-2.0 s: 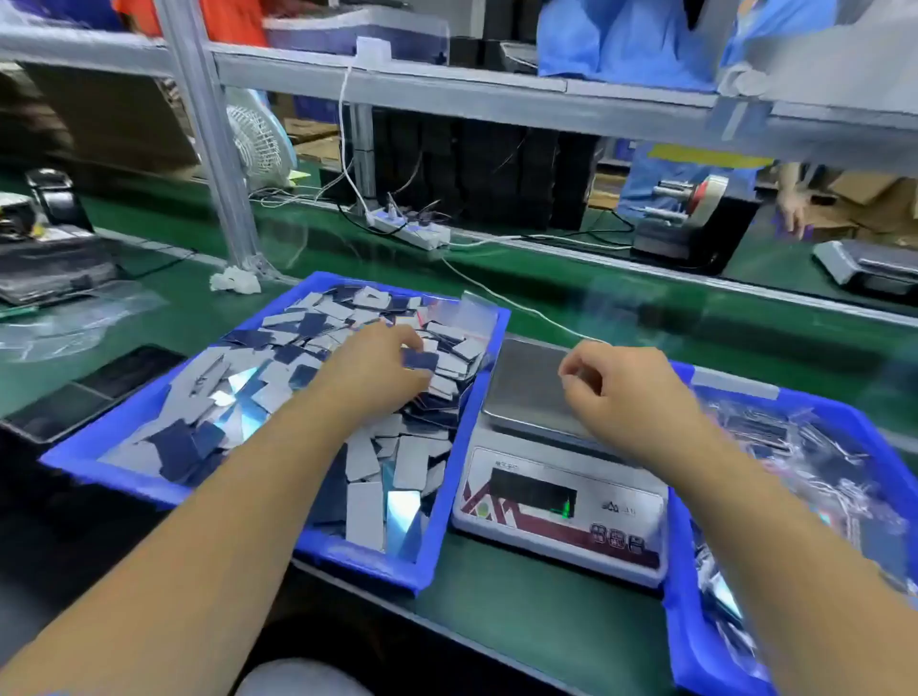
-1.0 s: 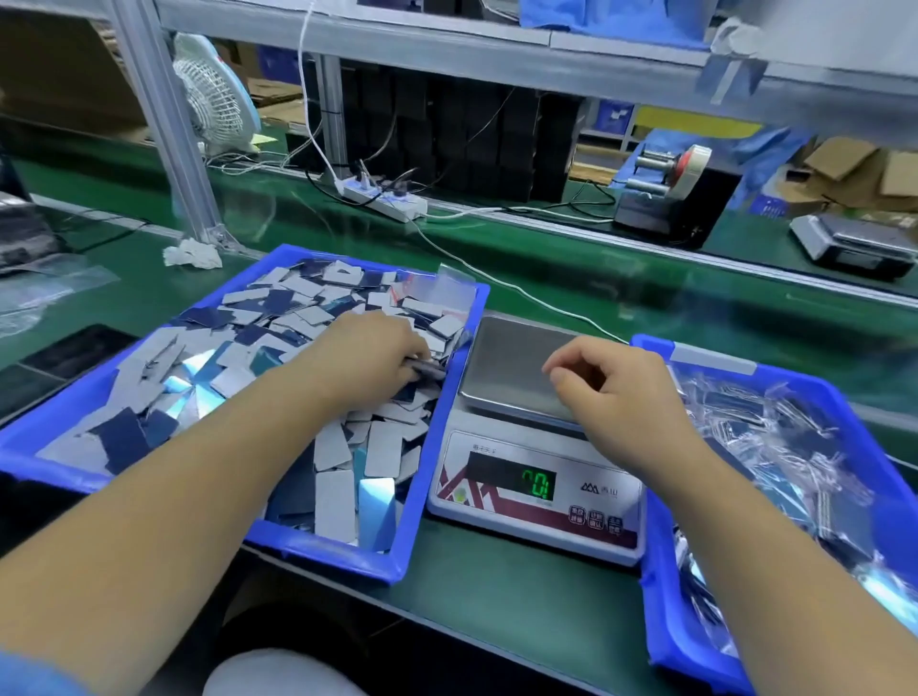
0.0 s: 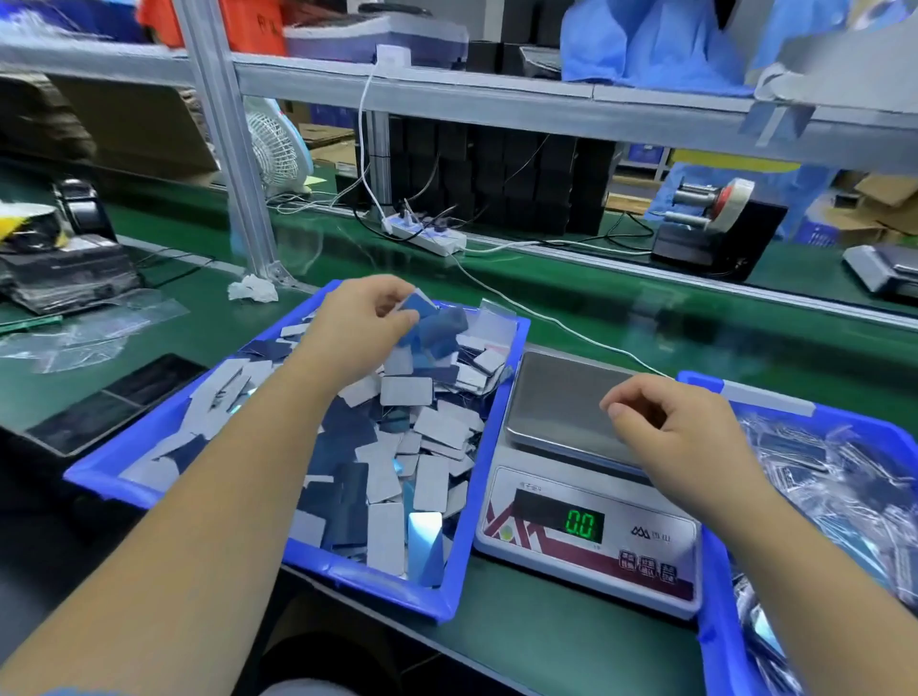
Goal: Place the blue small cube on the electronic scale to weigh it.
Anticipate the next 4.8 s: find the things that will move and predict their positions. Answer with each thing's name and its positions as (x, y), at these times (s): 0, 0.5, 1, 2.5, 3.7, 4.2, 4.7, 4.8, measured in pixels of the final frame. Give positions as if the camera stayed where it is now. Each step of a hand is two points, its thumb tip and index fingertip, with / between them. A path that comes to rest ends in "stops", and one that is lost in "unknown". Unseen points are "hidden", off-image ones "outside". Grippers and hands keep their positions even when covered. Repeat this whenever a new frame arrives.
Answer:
stack of small blue and grey plates: (429, 326) (441, 355) (434, 312) (628, 426) stops
left hand: (411, 310)/(421, 306) (433, 346)/(437, 335) (423, 304)/(428, 306) (457, 400)/(451, 403) (487, 411)/(496, 401) (453, 437)/(452, 413) (458, 393)/(468, 369) (505, 381)/(508, 361)
right hand: (613, 409)/(603, 420) (613, 407)/(603, 420) (613, 409)/(602, 420) (652, 400)/(638, 414) (653, 399)/(639, 411) (652, 401)/(636, 414) (657, 398)/(641, 411) (660, 394)/(644, 407)

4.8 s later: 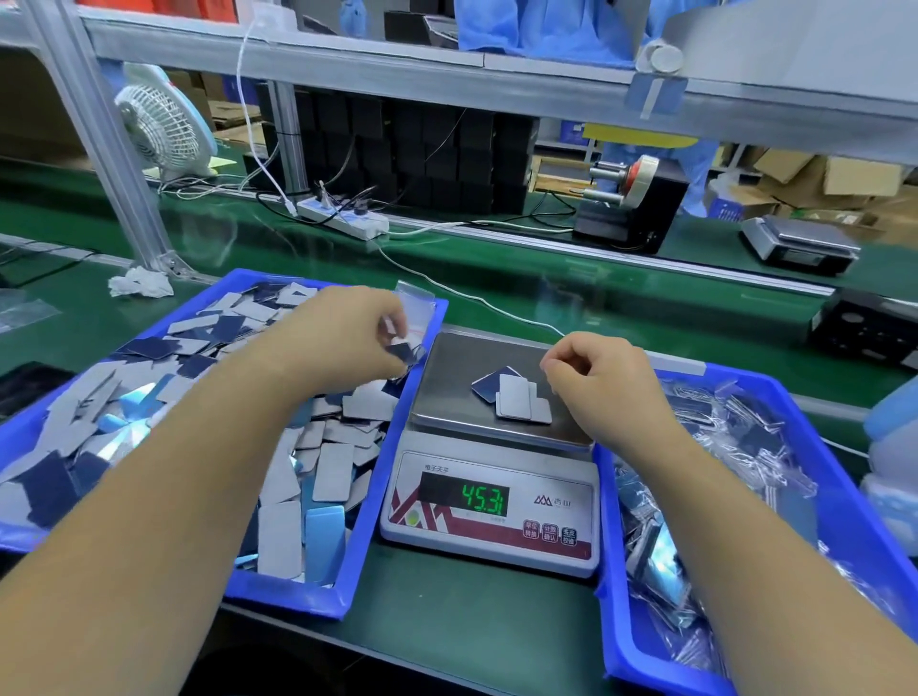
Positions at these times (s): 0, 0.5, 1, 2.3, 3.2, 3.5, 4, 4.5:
stack of small blue and grey plates: (514, 396) (514, 396) (514, 396) (528, 353) (513, 356) (504, 349) (504, 359) (527, 356)
left hand: (405, 363)/(406, 342) (534, 382)/(528, 363) (502, 380)/(479, 354) (511, 378)/(538, 340) (486, 346)/(504, 347) (464, 325)/(473, 337) (464, 344)/(482, 354) (508, 366)/(530, 326)
right hand: (557, 365)/(542, 379) (564, 363)/(551, 375) (536, 393)/(548, 385) (515, 383)/(530, 364) (510, 377)/(506, 361) (510, 376)/(503, 358) (510, 375)/(496, 356) (519, 381)/(506, 364)

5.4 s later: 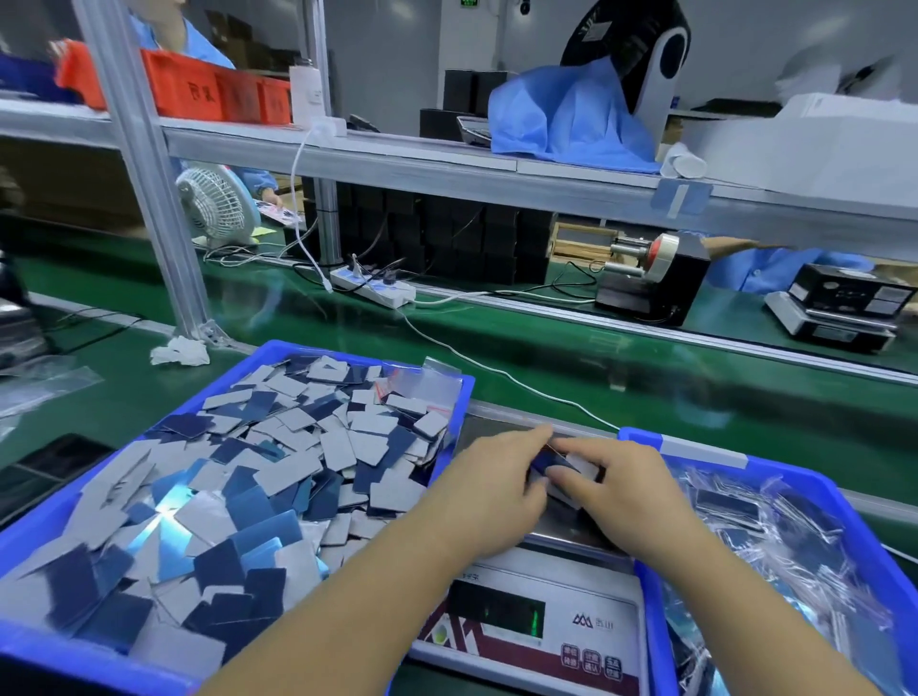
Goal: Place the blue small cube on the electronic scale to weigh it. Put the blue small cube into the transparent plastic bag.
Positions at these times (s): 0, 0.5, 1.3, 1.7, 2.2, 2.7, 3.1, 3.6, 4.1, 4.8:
stack of small blue and grey plates: (558, 466) (550, 471) (543, 473) (540, 470) (550, 465) (522, 472) (522, 473) (550, 433) (567, 422) (556, 425)
small transparent zip bag: hidden hidden hidden hidden hidden hidden (444, 361) (519, 389) (529, 407) (493, 396)
left hand: (540, 476)/(547, 438) (539, 468)/(556, 421) (522, 470)/(544, 437) (519, 474)/(540, 414) (512, 481)/(515, 450) (431, 386)/(432, 387) (419, 371)/(442, 372) (531, 413)/(521, 395) (539, 403)/(544, 415) (531, 437)/(518, 460)
right hand: (552, 470)/(540, 442) (565, 458)/(540, 443) (582, 481)/(574, 479) (542, 484)/(534, 463) (535, 476)/(522, 464) (519, 485)/(511, 474) (520, 485)/(511, 474) (548, 441)/(536, 424) (565, 433)/(555, 420) (547, 441)/(550, 410)

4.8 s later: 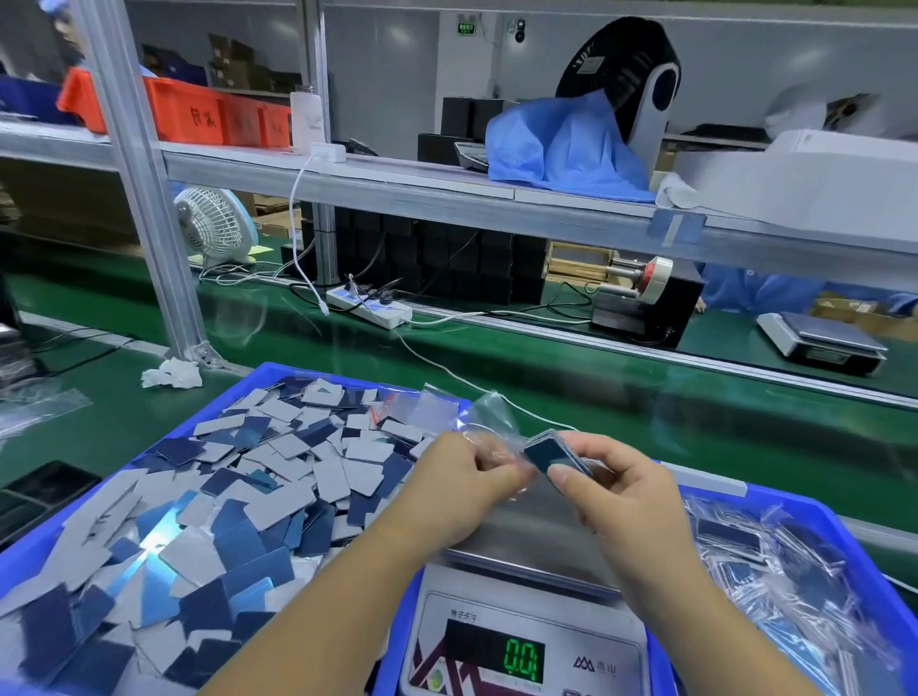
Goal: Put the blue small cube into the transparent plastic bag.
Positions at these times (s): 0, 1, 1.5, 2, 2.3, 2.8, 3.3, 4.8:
stack of small blue and grey plates: (555, 458) (559, 465) (558, 459) (547, 474) (543, 473) (511, 449) (533, 469) (542, 518)
small transparent zip bag: (491, 426) (483, 443) (478, 445) (493, 446) (505, 456) (509, 442) (534, 459) (542, 507)
left hand: (530, 468)/(516, 494) (522, 422)/(520, 460) (526, 420)/(530, 464) (538, 448)/(545, 462) (550, 469)/(555, 476) (559, 468)/(553, 462) (550, 476)/(557, 432) (534, 465)/(534, 471)
right hand: (546, 474)/(549, 443) (551, 472)/(559, 457) (546, 469)/(554, 453) (540, 481)/(542, 473) (542, 488)/(566, 465) (550, 462)/(538, 459) (559, 462)/(571, 441) (555, 476)/(570, 454)

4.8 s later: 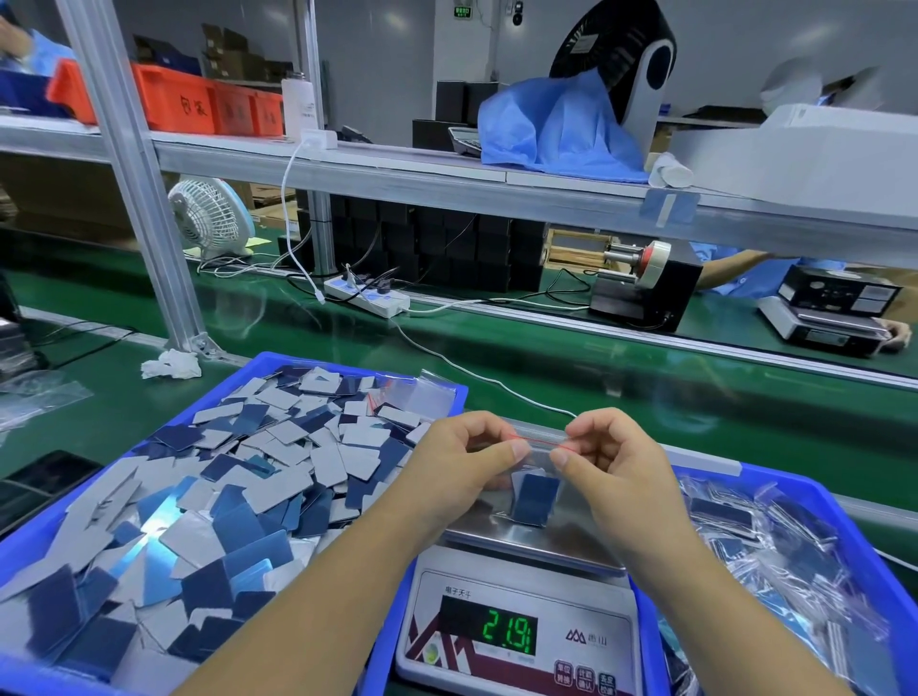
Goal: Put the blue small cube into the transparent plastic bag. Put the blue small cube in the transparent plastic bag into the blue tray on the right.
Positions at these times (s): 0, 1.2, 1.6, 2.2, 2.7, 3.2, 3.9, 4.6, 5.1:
stack of small blue and grey plates: (534, 497) (535, 509) (533, 501) (530, 501) (581, 505) (679, 535) (608, 517) (546, 500) (546, 502)
small transparent zip bag: (534, 485) (535, 496) (533, 489) (530, 488) (579, 493) (673, 521) (711, 554) (535, 488) (536, 489)
left hand: (526, 445)/(525, 450) (534, 466)/(533, 469) (525, 458)/(519, 457) (515, 454)/(511, 452) (563, 457)/(558, 460) (632, 489)/(633, 498) (543, 447)/(559, 452) (458, 446)/(474, 448) (458, 444)/(475, 444)
right hand: (547, 455)/(561, 433) (535, 468)/(545, 443) (544, 465)/(569, 450) (552, 454)/(555, 466) (580, 449)/(586, 457) (676, 481)/(685, 492) (720, 587)/(735, 564) (529, 475)/(553, 452) (533, 474)/(584, 476)

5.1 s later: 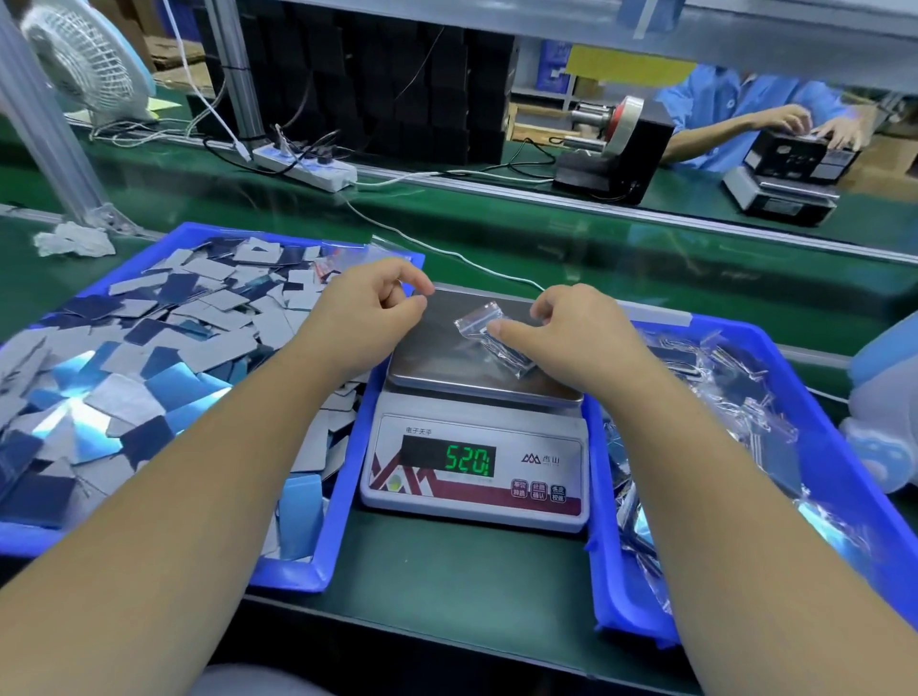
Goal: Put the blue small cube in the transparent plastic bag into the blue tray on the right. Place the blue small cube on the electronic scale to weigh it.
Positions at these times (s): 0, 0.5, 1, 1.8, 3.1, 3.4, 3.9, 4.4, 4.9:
stack of small blue and grey plates: (505, 349) (501, 335) (599, 315) hidden hidden hidden hidden hidden hidden
small transparent zip bag: (495, 337) (491, 329) (592, 306) hidden hidden hidden hidden hidden hidden
handful of small blue and grey plates: hidden hidden hidden hidden (261, 339) (299, 282) (305, 273) (280, 278) (311, 286)
left hand: (413, 294)/(430, 292) (413, 295)/(431, 295) (418, 303)/(436, 308) (281, 240)/(295, 248) (143, 217)/(154, 219) (147, 220)/(162, 228) (294, 286)/(258, 218) (265, 260)/(262, 250) (170, 224)/(171, 221)
right hand: (492, 320)/(543, 324) (475, 339)/(530, 343) (608, 332)/(638, 330) (431, 342)/(451, 330) (239, 330)/(265, 317) (312, 267)/(328, 264) (325, 264)/(333, 254) (297, 274)/(317, 280) (328, 286)/(343, 297)

